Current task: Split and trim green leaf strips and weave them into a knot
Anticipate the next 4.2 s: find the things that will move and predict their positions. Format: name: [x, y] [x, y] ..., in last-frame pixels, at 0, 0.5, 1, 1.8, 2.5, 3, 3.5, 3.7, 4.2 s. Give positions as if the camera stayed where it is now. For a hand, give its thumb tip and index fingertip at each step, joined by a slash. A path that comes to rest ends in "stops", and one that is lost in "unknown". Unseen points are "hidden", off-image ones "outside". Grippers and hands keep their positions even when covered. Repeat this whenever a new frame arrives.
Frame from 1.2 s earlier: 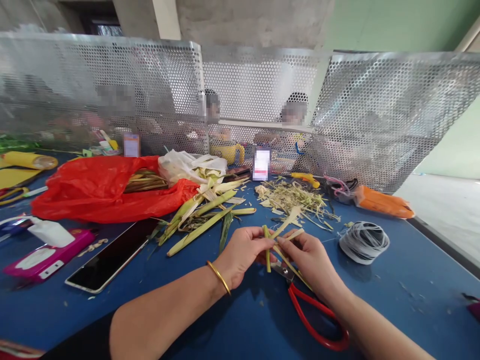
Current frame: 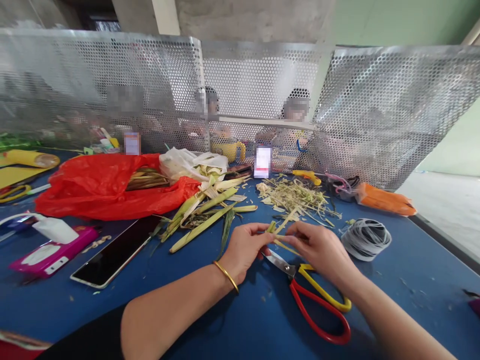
woven green leaf strips: [273, 232] [274, 233] [275, 236] [276, 243] [285, 259] [286, 265] [292, 271] [278, 244] [270, 237]
left hand: [276, 236]/[277, 232] [278, 234]/[268, 229] [282, 241]/[272, 232] [277, 247]/[274, 240] [285, 262]/[286, 266] [283, 275]/[284, 283] [301, 281]/[286, 295] [290, 247]/[282, 263] [281, 238]/[280, 246]
right hand: [284, 236]/[287, 241] [292, 226]/[288, 233] [280, 235]/[284, 247] [280, 241]/[284, 252] [281, 239]/[286, 249] [289, 224]/[295, 238] [289, 225]/[294, 238] [287, 228]/[288, 235] [292, 227]/[285, 225]

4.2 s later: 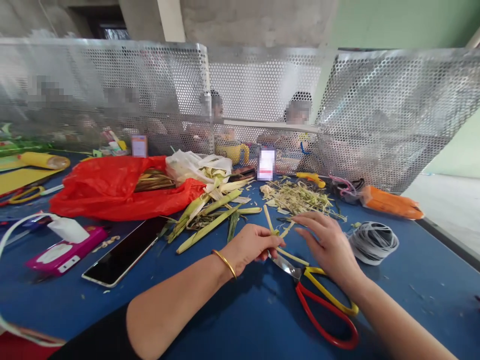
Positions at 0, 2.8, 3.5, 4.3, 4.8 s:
woven green leaf strips: [275, 239] [282, 237] [268, 234] [281, 255] [286, 266]
left hand: [287, 240]/[286, 248] [223, 257]/[224, 245] [282, 235]/[274, 238] [294, 252]/[287, 264] [296, 254]/[293, 281]
right hand: [298, 229]/[290, 227] [291, 240]/[282, 236] [287, 244]/[285, 257] [287, 235]/[289, 244] [296, 230]/[297, 241]

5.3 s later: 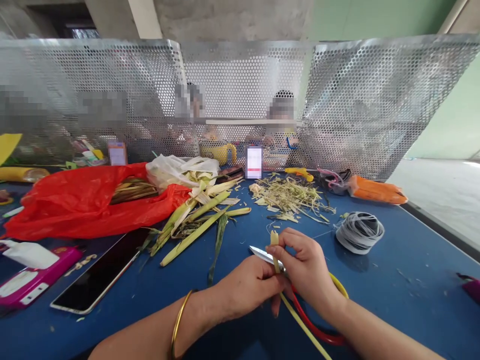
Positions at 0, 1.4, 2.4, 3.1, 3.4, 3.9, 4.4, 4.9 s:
woven green leaf strips: [280, 275] [259, 236] [259, 240] [270, 225] [272, 235] [267, 236] [262, 243] [275, 271]
left hand: [292, 277]/[293, 301] [267, 239]/[268, 235] [266, 235]/[268, 236] [265, 238]/[267, 225] [260, 226]/[269, 231] [264, 239]/[276, 235] [266, 238]/[270, 242] [278, 269]/[280, 284]
right hand: [269, 242]/[282, 261] [263, 267]/[253, 264] [273, 248]/[269, 259] [288, 219]/[288, 223] [288, 219]/[288, 226] [271, 241]/[262, 247] [270, 248]/[271, 261] [273, 242]/[279, 253]

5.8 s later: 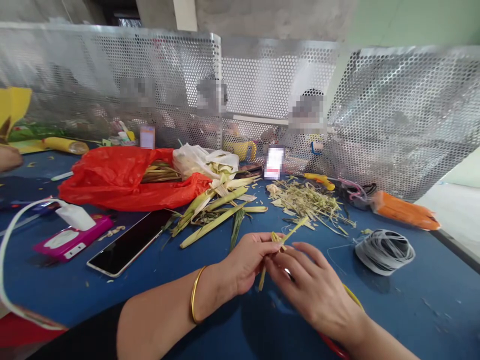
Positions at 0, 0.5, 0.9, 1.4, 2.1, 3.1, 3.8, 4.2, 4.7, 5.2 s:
woven green leaf strips: [277, 241] [283, 245] [269, 230] [286, 248] [275, 235] [286, 253] [288, 258] [288, 262] [295, 273] [297, 279]
left hand: [289, 250]/[289, 242] [293, 249]/[293, 242] [276, 233]/[273, 230] [291, 255]/[291, 250] [282, 237]/[279, 232] [287, 255]/[284, 246] [287, 261]/[291, 255] [292, 265]/[295, 266] [301, 280]/[297, 284] [312, 286]/[297, 297]
right hand: [278, 275]/[267, 268] [294, 241]/[294, 249] [291, 252]/[279, 241] [294, 241]/[293, 251] [292, 249]/[285, 246] [290, 254]/[296, 262] [291, 257]/[297, 266] [288, 252]/[292, 253] [289, 248]/[299, 258] [294, 235]/[299, 248]

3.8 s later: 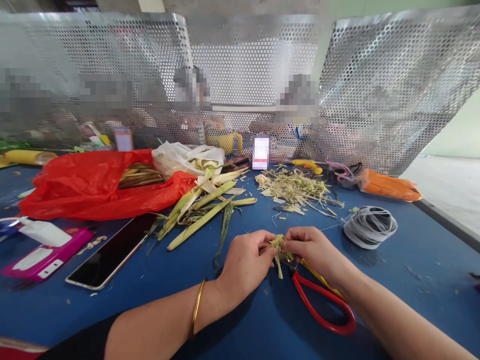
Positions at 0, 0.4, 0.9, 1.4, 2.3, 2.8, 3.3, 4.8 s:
woven green leaf strips: [277, 246] [277, 249] [283, 259] [286, 265] [275, 237] [269, 230] [272, 232] [273, 242]
left hand: [277, 248]/[281, 242] [281, 252]/[285, 252] [290, 265]/[286, 270] [300, 270]/[286, 282] [285, 242]/[282, 253] [275, 227]/[273, 240] [280, 235]/[280, 241] [283, 238]/[277, 244]
right hand: [280, 245]/[287, 253] [275, 240]/[281, 240] [276, 236]/[288, 244] [280, 222]/[286, 234] [286, 221]/[291, 238] [271, 254]/[261, 251] [272, 270]/[271, 280] [279, 226]/[284, 239]

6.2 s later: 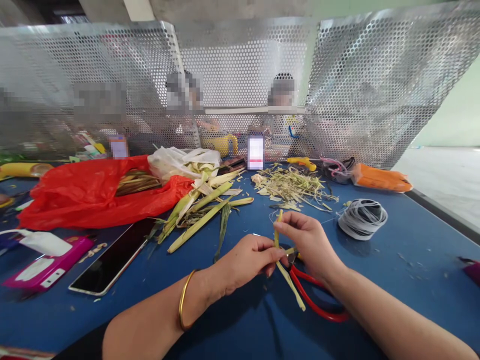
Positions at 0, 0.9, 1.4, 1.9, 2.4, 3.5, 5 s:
woven green leaf strips: [280, 254] [273, 242] [262, 221] [263, 226] [259, 225] [270, 246] [268, 235]
left hand: [290, 249]/[289, 267] [283, 242]/[278, 257] [271, 228]/[275, 227] [277, 233]/[275, 230] [267, 230]/[269, 222] [279, 233]/[273, 255] [274, 237]/[275, 242]
right hand: [275, 221]/[280, 230] [276, 216]/[278, 233] [272, 246]/[258, 238] [265, 253]/[264, 260] [265, 255]/[254, 247] [281, 221]/[277, 226] [272, 239]/[276, 249]

